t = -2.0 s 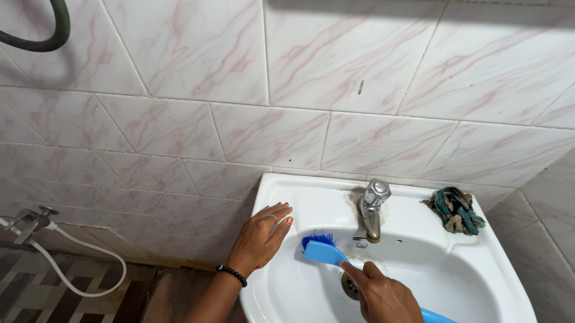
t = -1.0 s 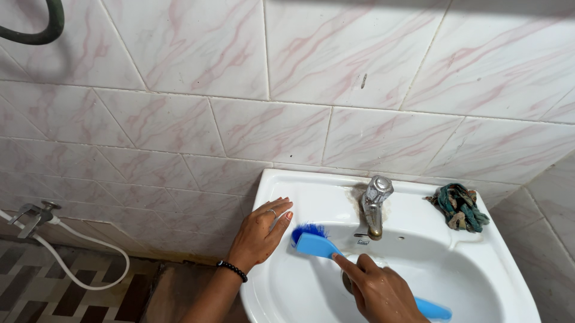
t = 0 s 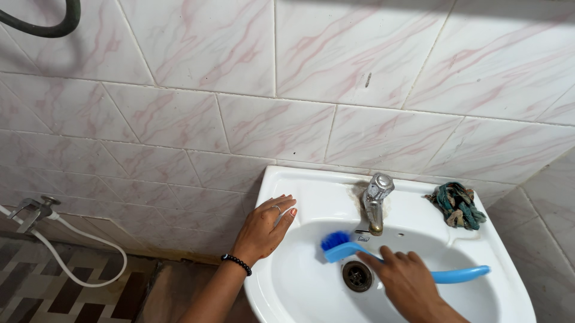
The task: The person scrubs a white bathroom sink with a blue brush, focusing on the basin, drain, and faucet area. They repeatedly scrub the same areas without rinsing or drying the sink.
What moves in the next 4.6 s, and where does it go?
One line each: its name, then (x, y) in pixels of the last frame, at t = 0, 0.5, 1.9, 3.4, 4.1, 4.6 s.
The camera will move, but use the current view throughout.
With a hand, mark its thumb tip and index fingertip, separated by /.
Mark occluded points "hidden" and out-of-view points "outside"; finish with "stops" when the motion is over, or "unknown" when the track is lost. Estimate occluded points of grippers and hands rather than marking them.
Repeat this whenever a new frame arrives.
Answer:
blue scrub brush: (349, 250) (430, 252) (406, 251) (419, 273) (307, 258) (299, 209)
left hand: (293, 210)/(294, 204) (293, 207)/(293, 200) (293, 211)/(293, 203) (293, 207)/(293, 200) (290, 204)/(291, 192) (283, 206)/(282, 177)
right hand: (394, 277)/(363, 250) (482, 280)/(444, 252) (447, 289)/(421, 255) (454, 291)/(431, 278) (345, 283)/(323, 263) (335, 229)/(311, 210)

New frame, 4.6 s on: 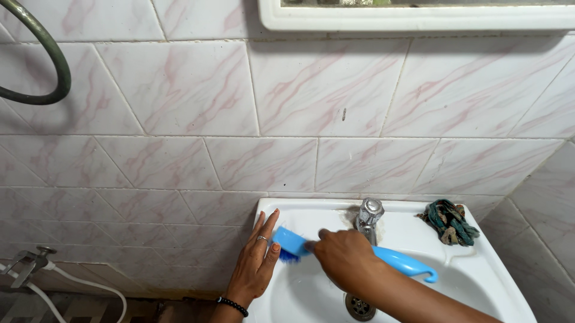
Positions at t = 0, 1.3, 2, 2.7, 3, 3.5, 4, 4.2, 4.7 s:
blue scrub brush: (295, 243) (282, 247) outside outside (314, 315) (479, 281) (312, 292) (354, 288) (377, 312)
left hand: (278, 243)/(275, 212) (274, 254)/(262, 214) (273, 246)/(270, 212) (279, 242)/(272, 212) (279, 242)/(271, 212) (282, 243)/(273, 213) (282, 241)/(272, 212) (284, 240)/(274, 211) (287, 239)/(276, 210)
right hand: (332, 260)/(307, 243) (314, 269)/(307, 263) outside outside outside (418, 313)/(425, 320) (345, 305)/(329, 290) (377, 297)/(365, 287) (406, 320)/(393, 319)

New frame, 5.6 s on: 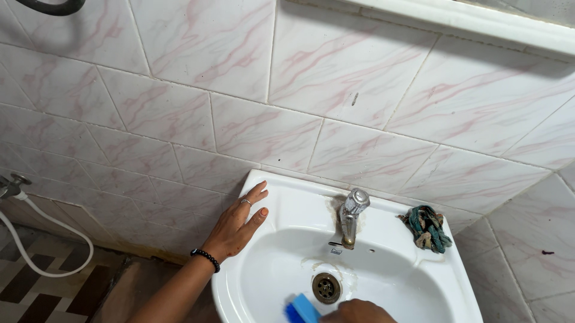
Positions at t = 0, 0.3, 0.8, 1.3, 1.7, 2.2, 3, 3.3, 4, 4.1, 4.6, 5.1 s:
blue scrub brush: (306, 310) (291, 316) outside outside outside (471, 299) (472, 319) (455, 320) (348, 321) (370, 313) (337, 311) (352, 294)
left hand: (267, 210)/(263, 182) (267, 209)/(263, 183) (269, 210)/(265, 184) (270, 212)/(265, 185) (271, 211)/(265, 185) (271, 211)/(265, 184) (272, 210)/(267, 183) (272, 210)/(266, 182) (284, 218)/(275, 189) (290, 231)/(282, 198) outside outside
right hand: outside/(333, 321) outside outside outside outside outside/(476, 305) outside/(470, 315) outside/(459, 321) outside/(373, 321) outside/(386, 319) outside (382, 316)/(360, 300)

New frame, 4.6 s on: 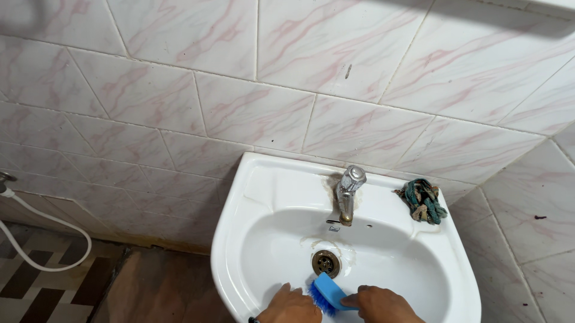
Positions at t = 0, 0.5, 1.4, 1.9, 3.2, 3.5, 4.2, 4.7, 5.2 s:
blue scrub brush: (332, 293) (346, 275) (318, 265) (317, 262) (320, 290) (280, 255) (285, 230) (277, 202) (258, 189)
left hand: outside/(308, 318) (304, 322)/(295, 322) (311, 313)/(304, 287) (275, 266)/(268, 240) (272, 237)/(263, 207) (273, 235)/(263, 205) (255, 208)/(248, 187) (242, 207)/(243, 186) (237, 212)/(237, 183)
right hand: (373, 317)/(350, 305) (376, 294)/(354, 281) (347, 286)/(326, 273) (345, 284)/(322, 271) (349, 295)/(328, 293) (310, 280)/(290, 265) (320, 263)/(293, 243) (318, 226)/(288, 208) (284, 212)/(274, 201)

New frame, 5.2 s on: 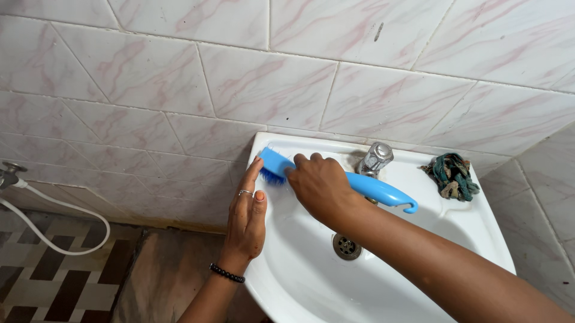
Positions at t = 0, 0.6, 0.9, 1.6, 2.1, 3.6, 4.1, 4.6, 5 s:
blue scrub brush: (279, 164) (278, 160) (278, 153) (269, 207) (293, 206) (305, 220) (320, 210) (308, 220) (327, 271)
left hand: (258, 193)/(257, 159) (255, 195)/(254, 159) (253, 195)/(252, 159) (218, 184)/(234, 156) (214, 180)/(232, 155) unknown
right hand: (310, 189)/(297, 177) (309, 179)/(293, 170) (309, 179)/(291, 164) (318, 237)/(285, 215) (324, 233)/(304, 218) (348, 241)/(319, 227) (357, 237)/(335, 216) (337, 246)/(317, 229) (358, 282)/(329, 273)

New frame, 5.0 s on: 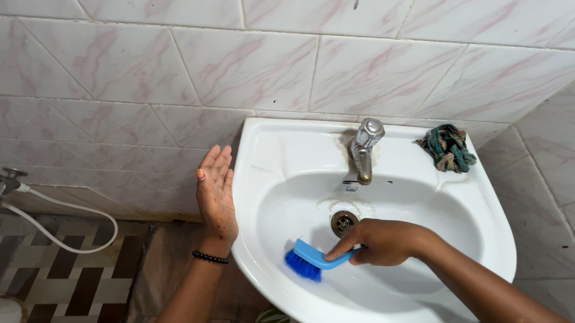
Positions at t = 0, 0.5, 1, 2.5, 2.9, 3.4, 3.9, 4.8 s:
blue scrub brush: (316, 257) (321, 267) (367, 273) (394, 217) (326, 211) (384, 216) (344, 220) (365, 216)
right hand: (348, 266)/(319, 258) (360, 276)/(333, 269) (400, 269)/(376, 273) (424, 235)/(413, 221) (361, 227)/(344, 211) (409, 233)/(398, 224) (378, 241)/(357, 229) (394, 239)/(378, 225)

